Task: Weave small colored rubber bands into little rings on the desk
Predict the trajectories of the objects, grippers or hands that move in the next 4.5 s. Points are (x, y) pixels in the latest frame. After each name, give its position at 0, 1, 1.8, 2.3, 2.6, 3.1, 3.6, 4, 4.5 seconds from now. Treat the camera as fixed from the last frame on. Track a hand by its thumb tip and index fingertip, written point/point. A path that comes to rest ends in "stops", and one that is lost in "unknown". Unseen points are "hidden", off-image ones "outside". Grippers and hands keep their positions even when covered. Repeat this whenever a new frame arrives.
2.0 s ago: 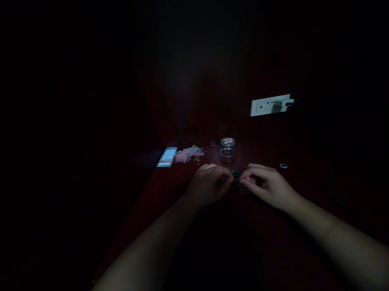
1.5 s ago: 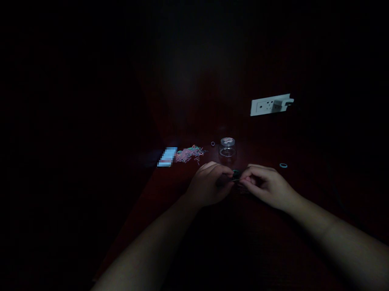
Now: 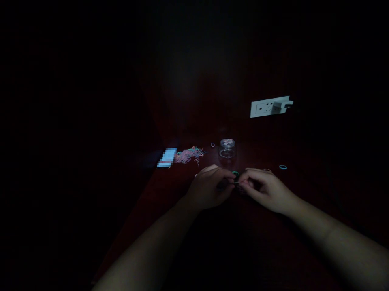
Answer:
small pale paper clip: (236, 184) (235, 185) (236, 186) (236, 187) (236, 187) (236, 185) (237, 186) (237, 184) (203, 178)
left hand: (232, 185)/(234, 179) (232, 187)/(232, 179) (233, 188)/(233, 181) (233, 187)/(233, 181) (233, 187)/(233, 181) (232, 186)/(233, 179) (233, 187)/(234, 181) (233, 186)/(233, 180) (197, 181)/(200, 178)

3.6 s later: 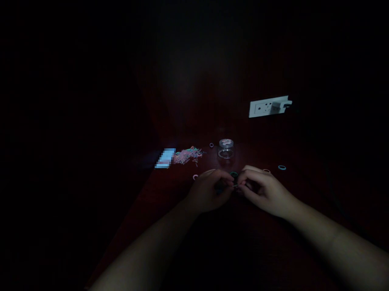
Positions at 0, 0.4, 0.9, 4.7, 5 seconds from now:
small pale paper clip: (235, 187) (235, 185) (201, 179) hidden hidden
left hand: (232, 188)/(232, 182) (231, 187)/(231, 181) (195, 182)/(198, 178) (190, 164)/(198, 162) (191, 163)/(198, 160)

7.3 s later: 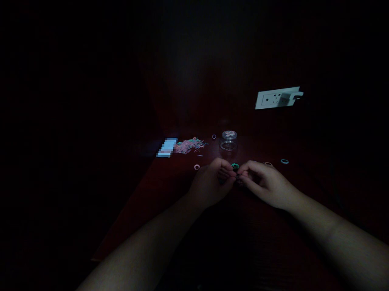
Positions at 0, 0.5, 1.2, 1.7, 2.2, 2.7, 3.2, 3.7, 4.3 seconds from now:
small pale paper clip: (236, 175) (236, 175) (237, 177) (237, 179) (238, 180) (237, 179) (236, 179) (203, 168) (197, 179)
left hand: (235, 179)/(232, 172) (234, 179)/(232, 170) (234, 181)/(234, 170) (233, 181)/(236, 173) (234, 182)/(235, 180) (233, 180)/(233, 180) (232, 179)/(233, 180) (199, 169)/(200, 169) (192, 181)/(195, 180)

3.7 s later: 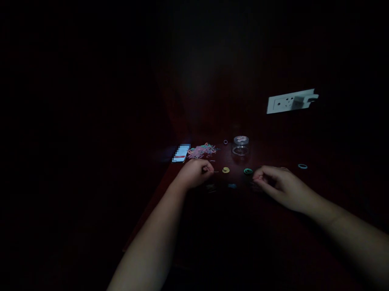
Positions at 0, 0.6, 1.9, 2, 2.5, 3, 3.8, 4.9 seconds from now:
small pale paper clip: (216, 172) (210, 183) hidden hidden hidden hidden hidden hidden
left hand: (212, 173)/(213, 174) (206, 185)/(209, 184) (206, 188)/(209, 187) (207, 187)/(210, 187) (206, 190)/(210, 188) (207, 186)/(208, 187) (211, 194)/(214, 187) (209, 160)/(210, 160)
right hand: (254, 181)/(256, 185) (256, 181)/(257, 184) (256, 183)/(258, 185) (256, 183)/(258, 186) (256, 183)/(258, 186) (256, 183)/(258, 186) (256, 182)/(259, 186) (278, 158)/(279, 162)

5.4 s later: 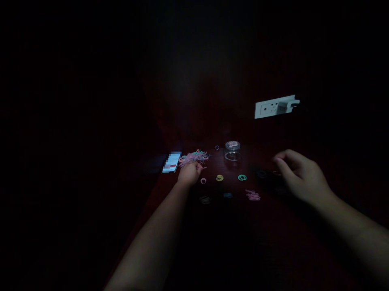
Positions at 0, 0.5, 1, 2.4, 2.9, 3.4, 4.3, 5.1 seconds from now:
small lilac paper clip: (204, 168) (212, 161) (249, 183) stops
left hand: (201, 167)/(200, 169) (207, 162)/(208, 166) (242, 183)/(240, 189) stops
right hand: (275, 160)/(275, 164) (256, 174)/(255, 175) (251, 187)/(248, 189) (252, 186)/(251, 188) (254, 184)/(253, 188) stops

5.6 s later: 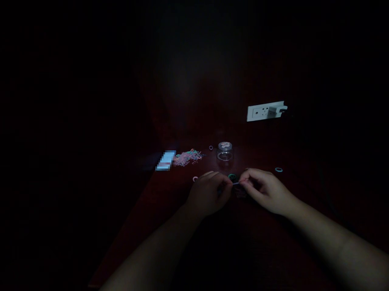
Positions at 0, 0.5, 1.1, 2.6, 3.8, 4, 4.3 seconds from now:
small lilac paper clip: (236, 184) (249, 171) (268, 186) hidden hidden hidden hidden
right hand: (242, 183)/(243, 188) (254, 170)/(255, 174) (269, 188)/(269, 189) (268, 192)/(266, 191) (269, 190)/(267, 190) (271, 196)/(261, 187) (270, 194)/(266, 191)

